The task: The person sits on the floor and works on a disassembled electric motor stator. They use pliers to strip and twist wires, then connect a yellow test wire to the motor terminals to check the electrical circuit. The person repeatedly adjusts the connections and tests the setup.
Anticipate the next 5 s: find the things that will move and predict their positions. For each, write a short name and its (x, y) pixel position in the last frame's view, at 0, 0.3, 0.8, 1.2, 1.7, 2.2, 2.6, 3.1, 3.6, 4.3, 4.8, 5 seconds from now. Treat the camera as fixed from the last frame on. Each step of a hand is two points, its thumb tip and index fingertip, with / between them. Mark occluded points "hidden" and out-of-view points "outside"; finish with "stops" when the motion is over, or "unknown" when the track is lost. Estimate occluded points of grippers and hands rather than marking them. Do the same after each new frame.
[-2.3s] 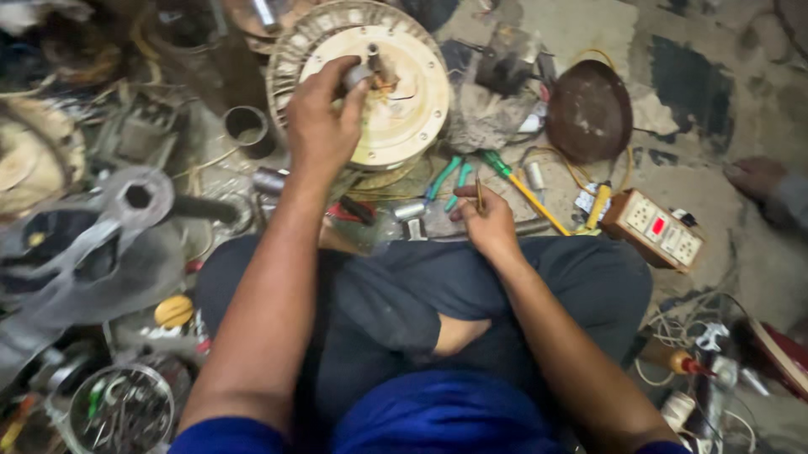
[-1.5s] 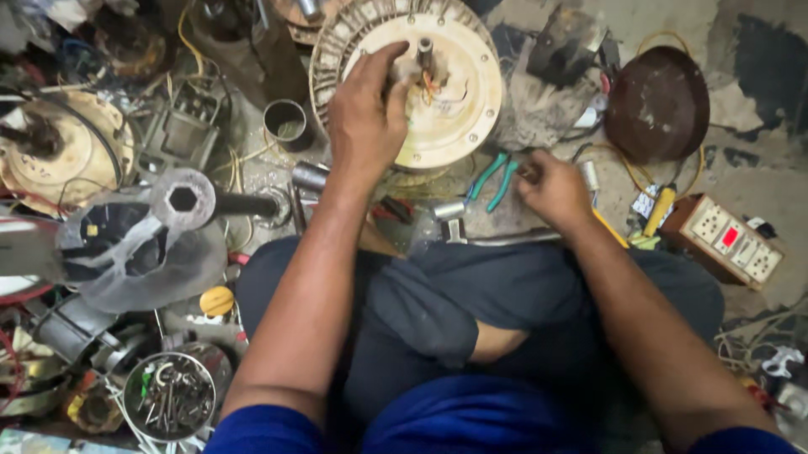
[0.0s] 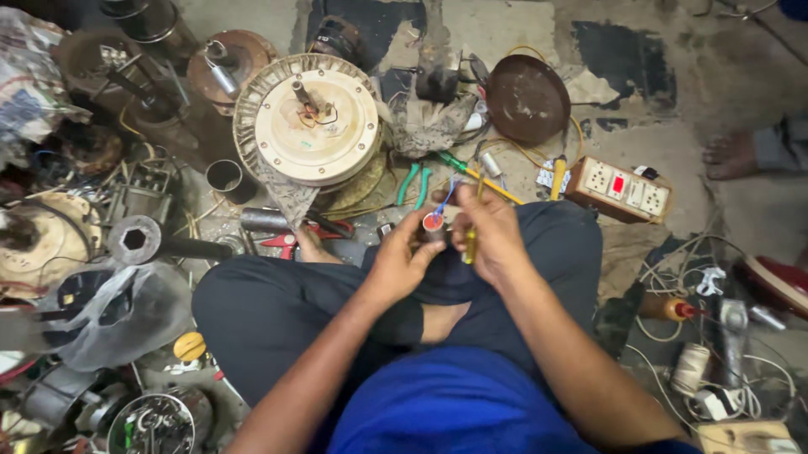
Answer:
silver cylindrical capacitor with blue wires: (433, 224) (419, 206) (414, 212) (421, 247) (427, 234) (416, 225) (427, 217) (420, 178) (336, 120) (306, 103) (307, 101) (296, 107)
small yellow-handled screwdriver: (471, 237) (491, 240) (428, 307) stops
left hand: (443, 243)/(437, 209) (417, 215)/(418, 189) (391, 210)/(416, 199) (394, 232)/(400, 229) (384, 223)/(382, 206) (372, 211)/(374, 196) (410, 254)/(411, 233) (301, 139)/(290, 107) (301, 125)/(299, 112) (299, 120)/(290, 95) (298, 112)/(273, 86) (300, 136)/(289, 118)
right hand: (467, 191)/(454, 194) (477, 210)/(469, 200) (455, 228)/(452, 204) (426, 267)/(426, 238) (433, 240)/(428, 226) (425, 241)/(425, 213) (433, 215)/(426, 193) (427, 172)/(417, 169) (332, 138)/(344, 123) (318, 119)/(344, 97) (356, 156)/(362, 153) (348, 151)/(352, 149)

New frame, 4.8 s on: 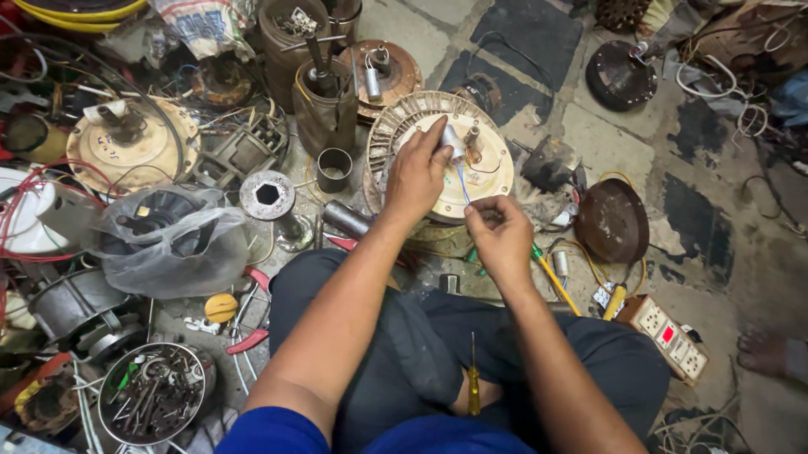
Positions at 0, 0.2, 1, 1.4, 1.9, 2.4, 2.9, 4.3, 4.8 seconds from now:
teal-handled long-nose pliers: (475, 255) (475, 255) (475, 255) (475, 255) (475, 255) (475, 255) (475, 255) (475, 255) (494, 233)
left hand: (448, 150)/(441, 116) (448, 175)/(451, 156) (438, 158)/(439, 151) (445, 150)/(445, 151) (470, 157)/(465, 157) (474, 173)/(471, 164) (475, 175)/(470, 168) (437, 151)/(434, 143) (453, 149)/(456, 141)
right hand: (471, 210)/(475, 209) (471, 205)/(475, 204) (491, 175)/(492, 178) (499, 143)/(493, 156) (512, 161)/(509, 172) (499, 181)/(490, 181) (497, 187)/(494, 193) (460, 282)/(468, 270) (465, 256)/(478, 252)

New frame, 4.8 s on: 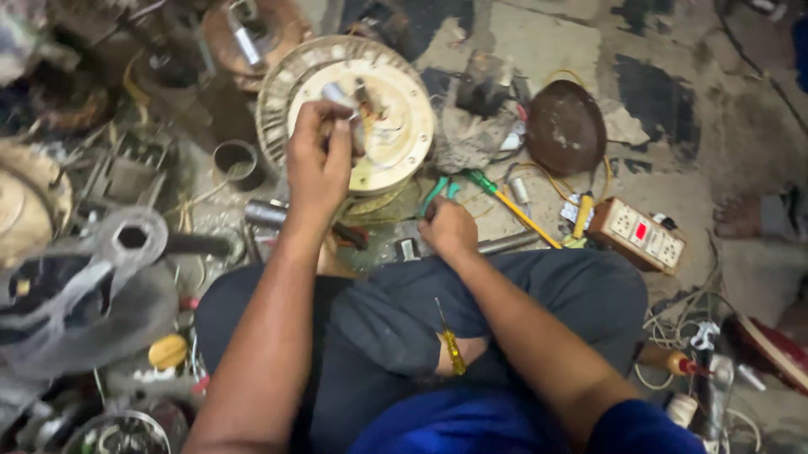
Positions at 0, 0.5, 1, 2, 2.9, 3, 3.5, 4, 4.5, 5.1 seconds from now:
silver cylindrical capacitor with blue wires: (338, 98) (321, 81) (326, 99) (323, 107) (325, 106) (325, 105) (317, 102) (317, 108) (326, 106) (325, 107)
teal-handled long-nose pliers: (443, 189) (442, 183) (471, 281) (294, 143) (284, 165) (303, 161) (430, 159) (359, 153) (277, 144) (291, 150)
left hand: (345, 125)/(345, 113) (382, 114)/(375, 96) (366, 101)/(369, 89) (364, 120)/(370, 113) (373, 117)/(372, 110) (374, 117)/(373, 110) (362, 116)/(359, 105) (361, 112)/(360, 104) (365, 113)/(368, 104) (364, 115)/(366, 104)
right hand: (421, 222)/(433, 213) (430, 193)/(460, 181) (476, 281)/(477, 273) (446, 167)/(424, 122) (432, 170)/(420, 141) (435, 165)/(426, 146) (563, 143)/(504, 150) (449, 165)/(454, 150) (434, 155)/(403, 114) (439, 154)/(415, 118)

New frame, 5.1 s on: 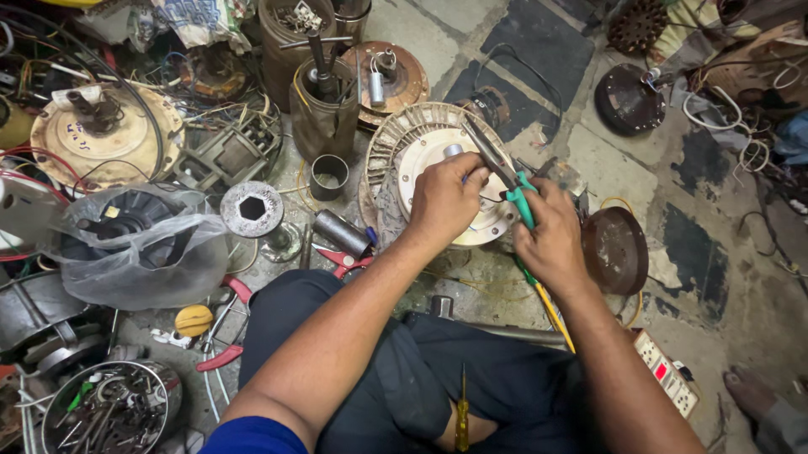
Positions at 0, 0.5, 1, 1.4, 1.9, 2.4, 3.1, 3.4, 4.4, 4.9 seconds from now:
teal-handled long-nose pliers: (513, 184) (512, 189) (516, 189) (555, 174) (562, 273) (548, 268) (503, 271) (493, 279) (496, 285) (498, 292)
left hand: (483, 172)/(488, 163) (486, 171)/(488, 163) (487, 180)/(489, 171) (487, 178)/(490, 171) (483, 172)/(481, 146) (487, 169)/(494, 157) (435, 156)/(438, 144) (455, 197)/(449, 173) (435, 170)/(435, 153) (472, 222)/(483, 209)
right hand: (526, 226)/(519, 190) (523, 221)/(522, 205) (537, 237)/(519, 225) (567, 215)/(557, 206) (538, 294)/(536, 279) (526, 291)/(524, 277) (498, 294)/(493, 288) (482, 304)/(496, 287) (471, 220)/(481, 225) (490, 222)/(492, 222)

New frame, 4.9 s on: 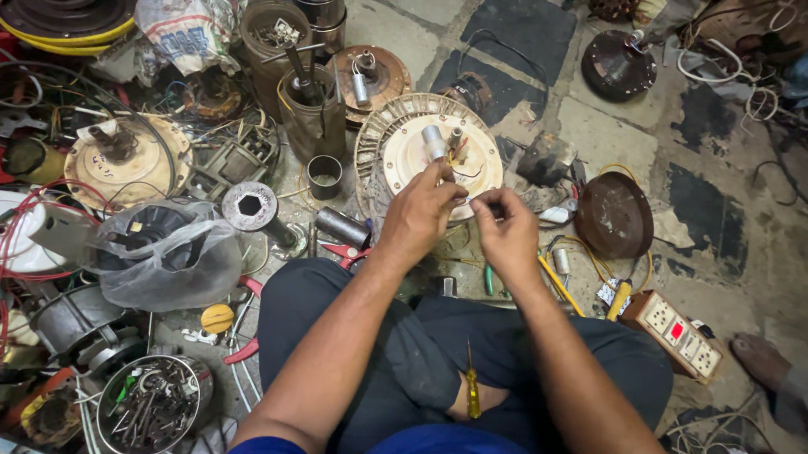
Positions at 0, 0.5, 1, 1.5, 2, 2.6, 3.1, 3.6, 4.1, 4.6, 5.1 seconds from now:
left hand: (455, 204)/(463, 191) (461, 185)/(460, 176) (459, 194)/(459, 186) (463, 204)/(462, 193) (465, 197)/(476, 186) (462, 194)/(475, 182) (466, 196)/(478, 183) (464, 196)/(475, 184) (466, 197)/(476, 185) (467, 199)/(475, 183) (435, 182)/(431, 175)
right hand: (476, 204)/(478, 203) (479, 188)/(480, 186) (474, 190)/(477, 184) (471, 195)/(475, 188) (487, 202)/(497, 191) (474, 201)/(476, 203) (488, 195)/(484, 199) (488, 198)/(489, 200) (487, 190)/(484, 195) (479, 197)/(485, 200) (461, 173)/(464, 163)

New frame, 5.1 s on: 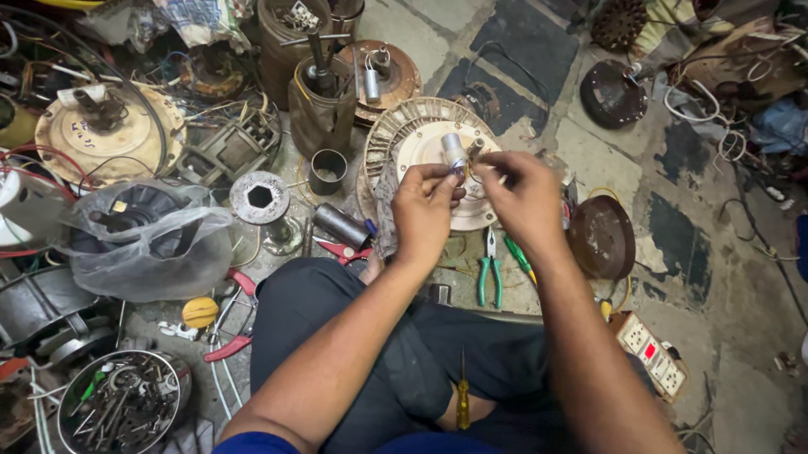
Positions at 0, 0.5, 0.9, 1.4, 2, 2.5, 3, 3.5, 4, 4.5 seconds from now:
left hand: (452, 179)/(448, 172) (480, 180)/(476, 173) (477, 177)/(473, 172) (471, 173)/(470, 171) (467, 176)/(466, 172) (483, 191)/(480, 187) (483, 190)/(484, 191) (492, 190)/(497, 187) stops
right hand: (484, 173)/(487, 163) (510, 184)/(512, 182) (530, 173)/(532, 169) (482, 175)/(489, 159) (485, 187)/(485, 178) (497, 196)/(498, 185) (506, 191)/(512, 182) (498, 197)/(504, 191) (499, 211)/(510, 196) (494, 199)/(492, 199)

